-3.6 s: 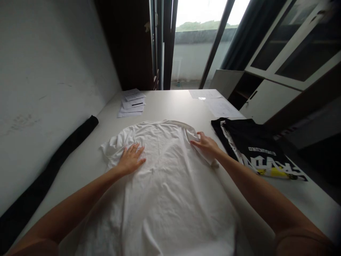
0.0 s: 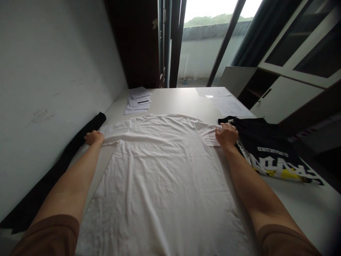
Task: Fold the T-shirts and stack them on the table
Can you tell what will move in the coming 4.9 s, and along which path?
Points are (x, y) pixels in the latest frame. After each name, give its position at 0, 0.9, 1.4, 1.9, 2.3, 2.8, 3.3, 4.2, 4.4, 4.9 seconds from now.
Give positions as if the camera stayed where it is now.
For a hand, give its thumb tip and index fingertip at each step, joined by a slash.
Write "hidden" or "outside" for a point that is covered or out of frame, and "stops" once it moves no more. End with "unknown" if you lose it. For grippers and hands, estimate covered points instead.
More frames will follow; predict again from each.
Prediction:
white T-shirt: (164, 168) (171, 168) (171, 168) (168, 167) (161, 163) (162, 163) (163, 163) (162, 153) (164, 154) (163, 151)
right hand: (216, 129)/(218, 126) (209, 133)/(202, 128) (226, 134)/(222, 127) (198, 132)/(196, 130) (183, 125)/(183, 123) (182, 122)/(183, 118) (182, 120)/(184, 116) (183, 117)/(185, 113) stops

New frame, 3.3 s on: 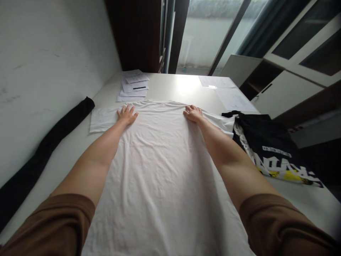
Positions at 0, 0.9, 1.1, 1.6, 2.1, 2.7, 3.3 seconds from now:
white T-shirt: (160, 156) (159, 146) (161, 147) (160, 144) (160, 144) (160, 150) (159, 156)
left hand: (137, 112)/(133, 107) (140, 104)/(136, 99) (139, 104)/(137, 100) (139, 103)/(136, 99) (148, 122)/(149, 119) (178, 196)/(185, 175) outside/(212, 235)
right hand: (183, 111)/(185, 106) (184, 107)/(186, 104) (185, 107)/(187, 104) (185, 107)/(187, 104) (186, 107)/(185, 105) (194, 123)/(193, 119) (198, 125)/(197, 123)

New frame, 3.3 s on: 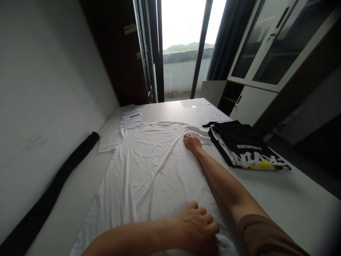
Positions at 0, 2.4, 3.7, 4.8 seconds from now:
white T-shirt: (157, 169) (149, 171) (141, 171) (144, 174)
left hand: (218, 249)/(210, 230) (199, 217)/(210, 206) (182, 187)/(183, 175) (157, 160)/(158, 159)
right hand: (185, 138)/(184, 137) (167, 123)/(163, 120) (146, 146)/(143, 146) (167, 168)/(171, 168)

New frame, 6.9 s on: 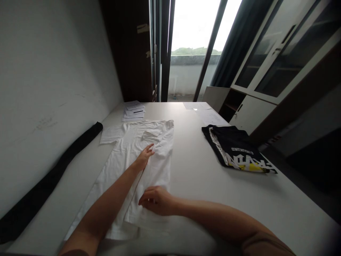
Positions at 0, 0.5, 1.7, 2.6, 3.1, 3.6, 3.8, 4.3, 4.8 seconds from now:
white T-shirt: (139, 163) (138, 161) (141, 159) (140, 159) (140, 161) (143, 157) stops
left hand: (155, 153)/(154, 145) (153, 155)/(154, 151) (152, 153)/(152, 151) (148, 153)/(149, 152) (151, 144)/(151, 141) (157, 134)/(157, 130) (149, 130)/(149, 125) (151, 129)/(152, 126) (162, 136)/(162, 132)
right hand: (142, 205)/(139, 207) (154, 177)/(153, 164) (153, 177)/(152, 165) (153, 177)/(153, 164) (152, 176)/(152, 164) (153, 176)/(153, 164) (153, 176)/(153, 163) (151, 180)/(151, 167) (149, 207)/(152, 204)

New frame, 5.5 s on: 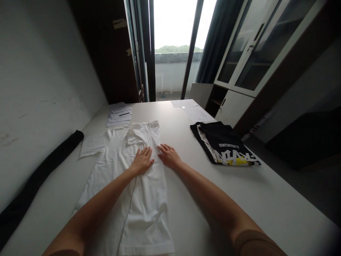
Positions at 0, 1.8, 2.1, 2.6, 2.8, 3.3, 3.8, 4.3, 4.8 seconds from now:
white T-shirt: (133, 166) (131, 171) (134, 171) (142, 170) (141, 171) (141, 171) (138, 174) (138, 177) (142, 176)
left hand: (153, 160)/(154, 150) (107, 138)/(103, 135) (118, 133)/(116, 127) (137, 149)/(143, 144) (137, 149)/(140, 144) (137, 154)/(140, 148) (111, 181)/(111, 176) (115, 203)/(109, 208) (141, 218)/(137, 219)
right hand: (159, 154)/(158, 148) (158, 148)/(159, 142) (158, 148)/(158, 143) (158, 149)/(158, 143) (158, 149)/(158, 143) (158, 149)/(158, 143) (145, 162)/(141, 156) (136, 185)/(129, 179) (140, 170)/(136, 167)

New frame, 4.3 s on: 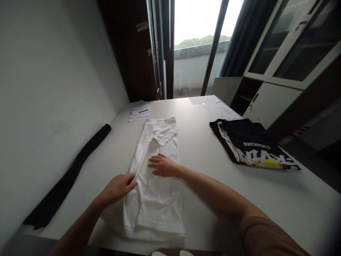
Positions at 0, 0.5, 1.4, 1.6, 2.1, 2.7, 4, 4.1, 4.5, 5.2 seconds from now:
white T-shirt: (156, 165) (159, 165) (158, 165) (158, 165) (159, 164) (159, 164) (161, 163) (161, 162) (161, 162) (161, 158)
left hand: (137, 183)/(133, 186) (158, 198)/(155, 199) (157, 171)/(152, 169) (154, 170)/(152, 172) (154, 170)/(153, 173) (156, 170)/(157, 172) (165, 183)/(166, 177) (166, 185)/(167, 179) (156, 171)/(158, 166) (161, 166)/(164, 156)
right hand: (154, 172)/(148, 166) (158, 159)/(154, 157) (157, 136)/(157, 134) (161, 128)/(160, 128) (161, 126)/(162, 124) (162, 121)/(160, 122) (162, 130)/(163, 126) (162, 129)/(164, 125) (165, 138)/(164, 133) (165, 154)/(164, 146)

